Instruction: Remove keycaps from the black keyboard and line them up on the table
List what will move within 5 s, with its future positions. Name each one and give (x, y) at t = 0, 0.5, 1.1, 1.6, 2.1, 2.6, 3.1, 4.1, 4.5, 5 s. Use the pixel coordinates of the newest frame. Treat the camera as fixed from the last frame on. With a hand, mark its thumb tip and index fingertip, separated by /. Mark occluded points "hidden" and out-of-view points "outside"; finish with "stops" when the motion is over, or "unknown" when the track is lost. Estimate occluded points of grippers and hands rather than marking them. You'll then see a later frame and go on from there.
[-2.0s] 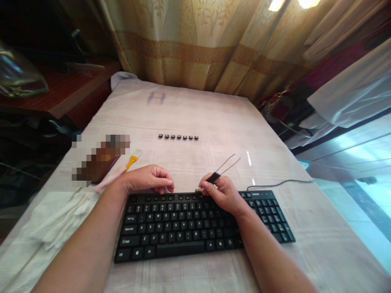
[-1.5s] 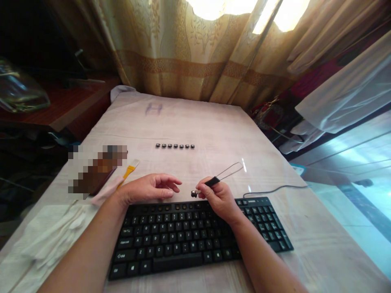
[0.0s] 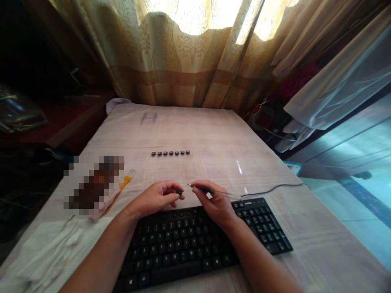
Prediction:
wire keycap puller with black handle: (206, 190) (210, 223) (207, 223) (207, 223) (207, 223) (207, 223) (207, 223) (207, 223) (207, 223) (203, 227)
black keycap: (179, 192) (176, 189) (182, 191) (181, 175) (196, 152) (192, 152) stops
left hand: (181, 198)/(182, 193) (179, 196)/(177, 192) (184, 196)/(186, 194) (178, 188)/(181, 174) (150, 171)/(151, 167) stops
right hand: (196, 189)/(191, 186) (201, 210)/(192, 208) (183, 194)/(178, 188) (185, 177)/(182, 176) (197, 153)/(193, 152) (193, 153)/(191, 152) (193, 153)/(191, 150) (205, 180)/(198, 178) (211, 213)/(198, 209) (207, 215)/(200, 213)

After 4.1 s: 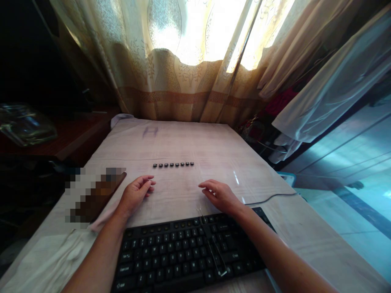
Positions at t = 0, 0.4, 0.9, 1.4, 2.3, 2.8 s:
wire keycap puller with black handle: (210, 241) (210, 241) (204, 239) (211, 228) (206, 205) (198, 213)
right hand: (205, 190)/(198, 189) (212, 224)/(199, 219) (209, 225)/(201, 224) (211, 218)/(202, 217) (200, 215)/(197, 216) (194, 221)/(193, 224)

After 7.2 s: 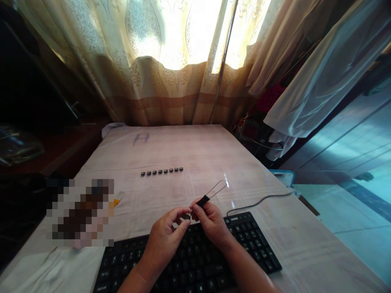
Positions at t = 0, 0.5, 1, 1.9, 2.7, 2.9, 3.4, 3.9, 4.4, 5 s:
wire keycap puller with black handle: (203, 201) (200, 204) (199, 205) (208, 231) (208, 222) stops
black keycap: (188, 216) (184, 216) (184, 216) (178, 212) (181, 206) (191, 175) (186, 169) stops
left hand: (188, 222)/(190, 214) (186, 219)/(188, 215) (188, 222)/(189, 218) (181, 215)/(180, 209) (180, 212)/(176, 198) (172, 204)/(172, 198) stops
right hand: (194, 207)/(190, 211) (191, 209)/(187, 212) (190, 210)/(187, 213) (207, 215)/(196, 214) (185, 208)/(179, 206) (194, 177)/(191, 175) (188, 170)/(186, 169) (188, 170)/(187, 169) (189, 171)/(187, 168) (206, 191)/(198, 189)

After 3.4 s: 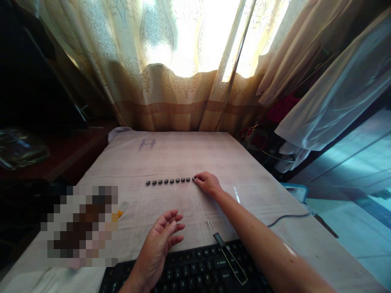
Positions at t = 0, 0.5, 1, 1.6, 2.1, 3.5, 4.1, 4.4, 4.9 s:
wire keycap puller with black handle: (219, 240) (219, 240) (219, 240) (219, 240) (226, 249) (209, 238) (210, 242) (210, 246) (210, 251)
right hand: (196, 180)/(193, 178) (196, 180)/(194, 179) (196, 181)/(194, 177) (216, 205)/(207, 202) (216, 234)/(208, 232) (202, 246)/(199, 248) (203, 249)/(199, 252) (203, 251)/(198, 255) (202, 253)/(198, 255)

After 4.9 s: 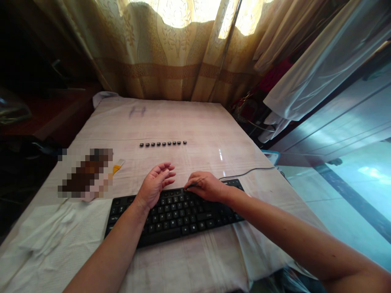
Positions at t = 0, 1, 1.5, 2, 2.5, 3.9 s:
wire keycap puller with black handle: (194, 185) (193, 177) (192, 180) (190, 179) (192, 176) (201, 172)
left hand: (171, 170)/(170, 165) (175, 173)/(173, 167) (176, 175)/(173, 168) (177, 201)/(175, 186) (178, 206)/(174, 187) (187, 184)/(189, 180)
right hand: (187, 188)/(184, 190) (188, 187)/(184, 189) (186, 187)/(185, 188) (186, 186)/(188, 190) (189, 181)/(190, 188) (193, 175)/(188, 176)

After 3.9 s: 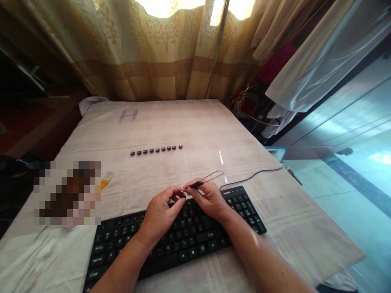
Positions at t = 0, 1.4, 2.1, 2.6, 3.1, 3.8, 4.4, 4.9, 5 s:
wire keycap puller with black handle: (197, 185) hidden (209, 188) (209, 188) (209, 188) (209, 188) (209, 188) (212, 193) (211, 193)
black keycap: (183, 195) (178, 196) (190, 154) (185, 145) stops
left hand: (183, 199)/(185, 193) (181, 199)/(180, 197) (178, 194)/(177, 191) (174, 191)/(177, 193) (175, 191)/(177, 192) (174, 191)/(178, 193) (175, 193)/(177, 192) stops
right hand: (188, 189)/(183, 190) (181, 198)/(170, 196) (192, 156)/(187, 156) (187, 146)/(184, 146) (186, 147)/(183, 146) (187, 147)/(183, 144) (205, 160)/(200, 159) (211, 185)/(205, 186) (210, 185)/(203, 185)

